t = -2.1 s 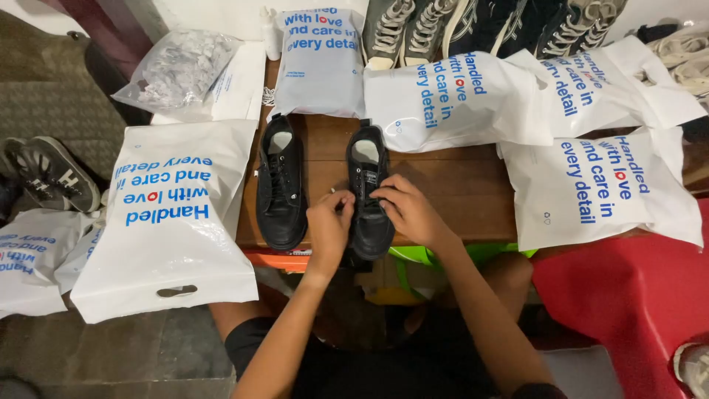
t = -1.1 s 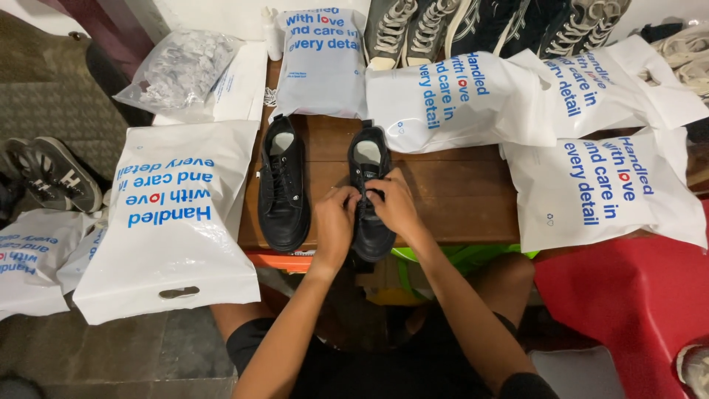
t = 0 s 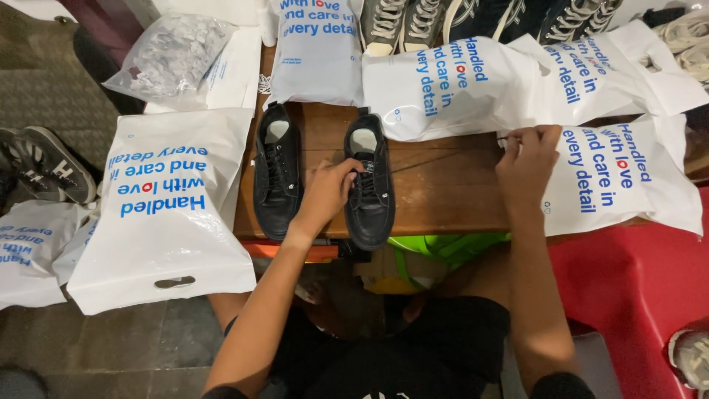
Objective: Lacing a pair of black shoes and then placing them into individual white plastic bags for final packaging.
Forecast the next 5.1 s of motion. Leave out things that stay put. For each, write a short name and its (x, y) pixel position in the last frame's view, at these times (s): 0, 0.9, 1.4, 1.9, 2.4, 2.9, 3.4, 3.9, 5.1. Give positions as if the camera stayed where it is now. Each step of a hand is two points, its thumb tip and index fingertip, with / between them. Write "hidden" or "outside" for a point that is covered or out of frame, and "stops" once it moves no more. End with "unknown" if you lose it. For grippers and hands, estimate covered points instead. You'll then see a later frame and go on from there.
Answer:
black shoelace: (427, 162) (455, 152) (432, 166) (395, 176) (400, 191) (396, 188) (397, 186) (402, 181) (430, 166)
left hand: (351, 175)/(361, 172) (349, 183)/(359, 176) (351, 188)/(359, 178) (345, 180)/(357, 170) (349, 178)/(358, 166) (351, 184)/(358, 171) (366, 159)/(375, 148) (372, 156)/(372, 151) (372, 157)/(378, 153)
right hand: (516, 138)/(512, 138) (583, 124)/(573, 121) (523, 145)/(517, 144) (405, 168)/(401, 152) (368, 177)/(368, 179) (380, 167)/(377, 170) (382, 170)/(380, 171) (388, 169)/(389, 168) (483, 155)/(480, 155)

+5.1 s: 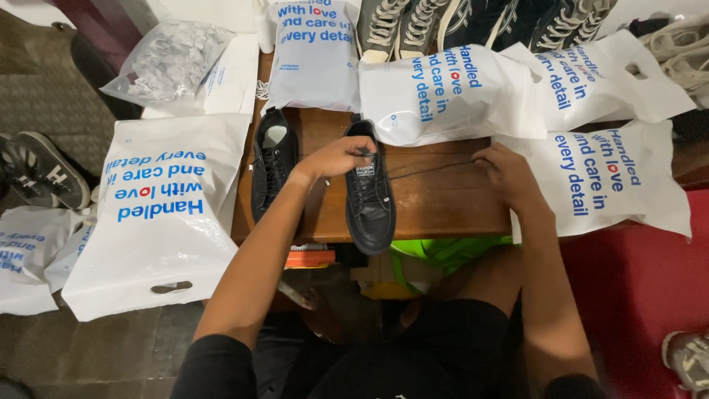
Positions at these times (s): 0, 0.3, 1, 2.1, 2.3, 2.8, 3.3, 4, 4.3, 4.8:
black shoelace: (427, 170) (431, 170) (438, 162) (385, 179) (385, 178) (377, 180) (397, 176) (299, 184) (299, 186) (329, 196)
left hand: (369, 161)/(375, 157) (370, 160)/(373, 155) (394, 192)/(398, 189) (367, 178)/(368, 173) (368, 178)/(371, 177) (371, 177)/(371, 179) (343, 174)/(343, 172) (219, 192)/(227, 192) (201, 192)/(205, 192) (340, 213)/(330, 193)
right hand: (479, 159)/(476, 159) (496, 157)/(488, 156) (509, 122)/(501, 120) (392, 178)/(391, 177) (391, 180)/(391, 177) (381, 182)/(381, 178) (417, 165)/(418, 157) (383, 159)/(371, 149) (380, 168)/(378, 168) (368, 165)/(360, 160)

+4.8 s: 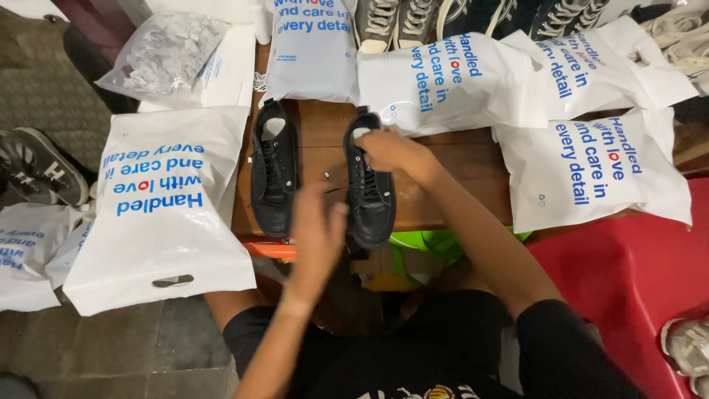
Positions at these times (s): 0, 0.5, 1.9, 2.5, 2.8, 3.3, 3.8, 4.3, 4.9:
black shoelace: (336, 190) (336, 190) (326, 174) (301, 175) (302, 179) (332, 199) (348, 181) (353, 177) (332, 186)
left hand: (341, 204)/(331, 184) (395, 230)/(357, 186) (306, 176)/(308, 175) (229, 171)/(229, 167) (236, 167)/(236, 159) (331, 192)/(324, 184) (347, 174)/(352, 173) (351, 176)/(353, 178) (313, 177)/(282, 154)
right hand: (368, 157)/(360, 152) (357, 146)/(356, 152) (363, 157)/(358, 150) (361, 150)/(357, 149) (361, 151)/(358, 147) (360, 151)/(355, 149) (365, 165)/(363, 163) (364, 171)/(364, 167) (360, 171)/(361, 168)

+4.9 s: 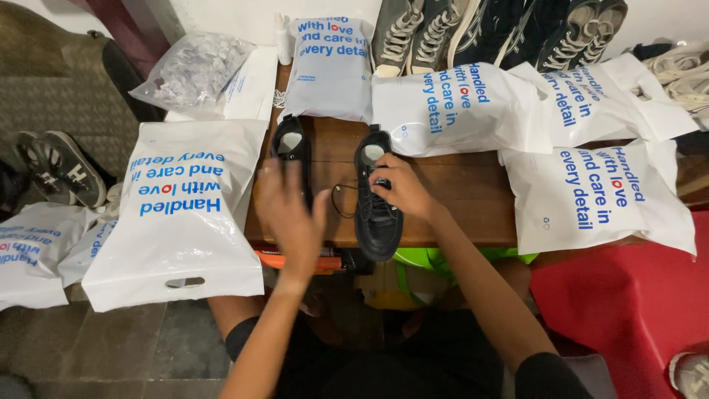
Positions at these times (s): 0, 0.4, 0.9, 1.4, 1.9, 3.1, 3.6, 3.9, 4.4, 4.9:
black shoelace: (343, 199) (341, 199) (370, 186) (415, 150) (409, 136) (410, 165) (431, 155) (419, 180) (393, 197) (414, 209)
left hand: (326, 190)/(298, 167) (271, 211)/(216, 190) (312, 208)/(285, 180) (317, 218)/(304, 193) (366, 180)/(377, 155) (383, 170)/(382, 172) (381, 168)/(383, 170) (385, 168)/(382, 174) (381, 168)/(389, 172) (380, 167)/(385, 167)
right hand: (369, 188)/(371, 185) (370, 188)/(371, 186) (390, 166)/(394, 166) (470, 113)/(471, 112) (458, 114)/(462, 112) (453, 113)/(437, 123) (486, 121)/(471, 119) (451, 137)/(438, 144) (378, 223)/(393, 199) (437, 174)/(422, 172)

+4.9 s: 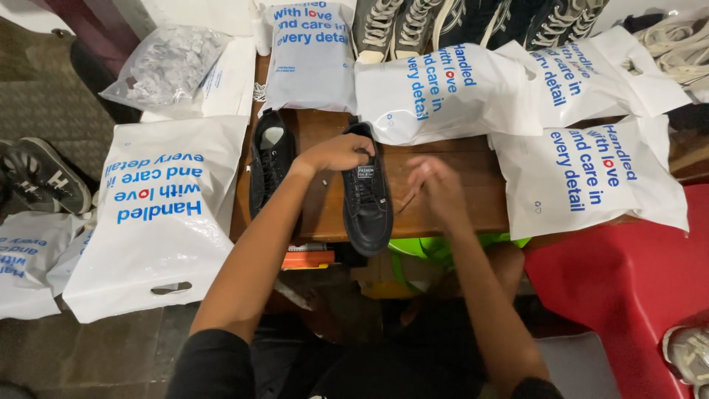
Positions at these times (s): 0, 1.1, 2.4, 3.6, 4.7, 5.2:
black shoelace: (403, 202) (395, 189) (374, 176) (362, 150) (382, 152) (369, 153)
left hand: (367, 160)/(372, 160) (366, 166)/(371, 162) (371, 173)/(372, 168) (346, 104)/(352, 100) (361, 160)/(371, 157) (364, 154)/(380, 136)
right hand: (425, 165)/(410, 163) (392, 175)/(385, 171) (377, 173)/(376, 170) (370, 146)/(364, 144) (402, 117)/(393, 124) (367, 130)/(360, 124)

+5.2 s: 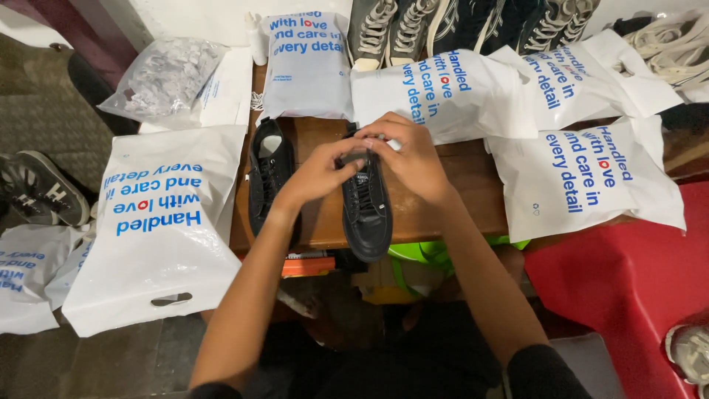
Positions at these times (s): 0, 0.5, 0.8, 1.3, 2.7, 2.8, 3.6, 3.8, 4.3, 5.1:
black shoelace: (367, 161) (342, 199) (340, 202) (348, 192) (392, 152) (385, 153) (386, 165) (386, 167) (384, 180) (369, 175)
left hand: (362, 163)/(377, 144) (319, 192)/(326, 186) (332, 196)/(333, 192) (340, 188)/(343, 188) (345, 161)/(350, 166) (355, 158)/(360, 158) (362, 165)/(368, 164) (361, 166)/(367, 164) (363, 178)/(368, 164) (366, 177)/(368, 171)
right hand: (364, 138)/(356, 133) (368, 155)/(364, 145) (367, 172)/(364, 166) (356, 177)/(351, 175) (415, 138)/(416, 137) (409, 141)/(409, 137) (407, 152)/(406, 143) (398, 148)/(398, 140) (390, 165)/(389, 156) (374, 173)/(370, 166)

